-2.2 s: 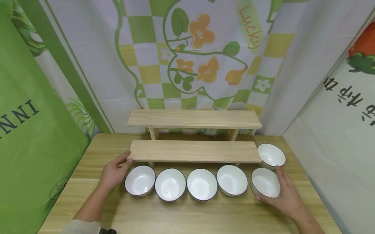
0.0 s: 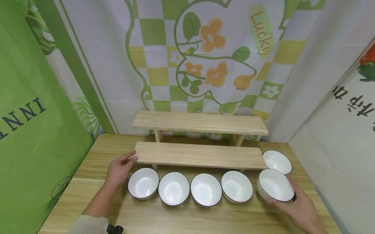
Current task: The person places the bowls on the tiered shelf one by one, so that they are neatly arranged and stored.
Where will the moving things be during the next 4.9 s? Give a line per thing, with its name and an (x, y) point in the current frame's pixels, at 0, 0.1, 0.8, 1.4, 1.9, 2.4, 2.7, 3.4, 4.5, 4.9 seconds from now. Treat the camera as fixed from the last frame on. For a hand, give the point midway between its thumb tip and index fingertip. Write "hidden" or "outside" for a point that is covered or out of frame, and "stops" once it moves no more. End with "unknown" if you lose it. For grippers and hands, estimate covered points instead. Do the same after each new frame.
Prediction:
white bowl with dark rim: (275, 186) (276, 185) (273, 175) (266, 167) (258, 160) (248, 155) (244, 153) (235, 147) (218, 137) (211, 134)
right hand: (279, 185) (280, 184) (277, 174) (269, 165) (262, 159) (253, 154) (248, 151) (240, 146) (223, 135) (217, 133)

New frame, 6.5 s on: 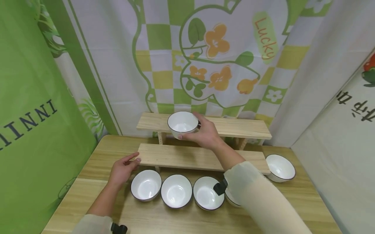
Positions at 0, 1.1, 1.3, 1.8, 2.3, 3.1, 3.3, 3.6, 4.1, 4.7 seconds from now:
white bowl with dark rim: (183, 124) (173, 116) stops
right hand: (189, 123) (180, 115) (179, 115) (180, 115) (185, 115) (197, 119) (202, 121) (210, 123) (226, 123) (241, 129)

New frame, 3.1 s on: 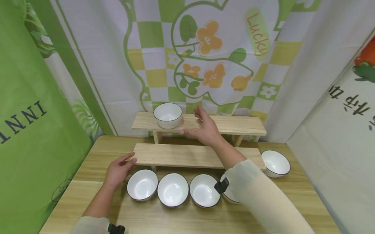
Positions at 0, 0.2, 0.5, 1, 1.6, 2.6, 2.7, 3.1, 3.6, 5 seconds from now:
right hand: (192, 117) (196, 119) (205, 121) (221, 121) (236, 126) (260, 141) (261, 142) (268, 147) (277, 154) (280, 162)

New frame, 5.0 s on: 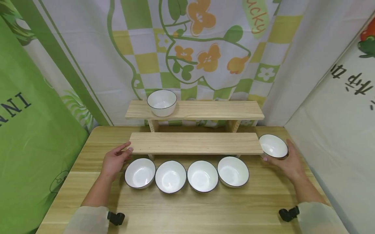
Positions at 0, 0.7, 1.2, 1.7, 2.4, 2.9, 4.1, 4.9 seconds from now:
white bowl with dark rim: (273, 147) (272, 146) (273, 146) (277, 145) (280, 141) (281, 138) (270, 133) (256, 129)
right hand: (278, 147) (276, 147) (277, 147) (283, 146) (285, 141) (285, 137) (278, 133) unknown

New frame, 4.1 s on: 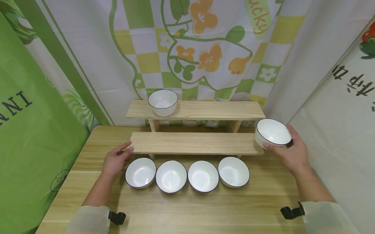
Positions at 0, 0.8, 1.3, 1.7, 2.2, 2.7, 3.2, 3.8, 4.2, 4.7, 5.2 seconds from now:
white bowl with dark rim: (272, 134) (260, 129) (252, 126) (244, 121) (235, 117) (227, 114) (218, 111) (207, 107) (199, 105) (197, 102) (195, 102)

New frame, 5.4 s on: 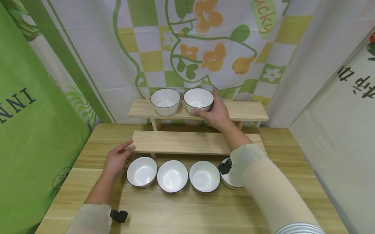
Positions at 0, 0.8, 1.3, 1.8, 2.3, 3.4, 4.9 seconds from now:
right hand: (206, 100) (210, 104) (218, 106) (224, 112) (230, 118) (236, 138) (243, 165)

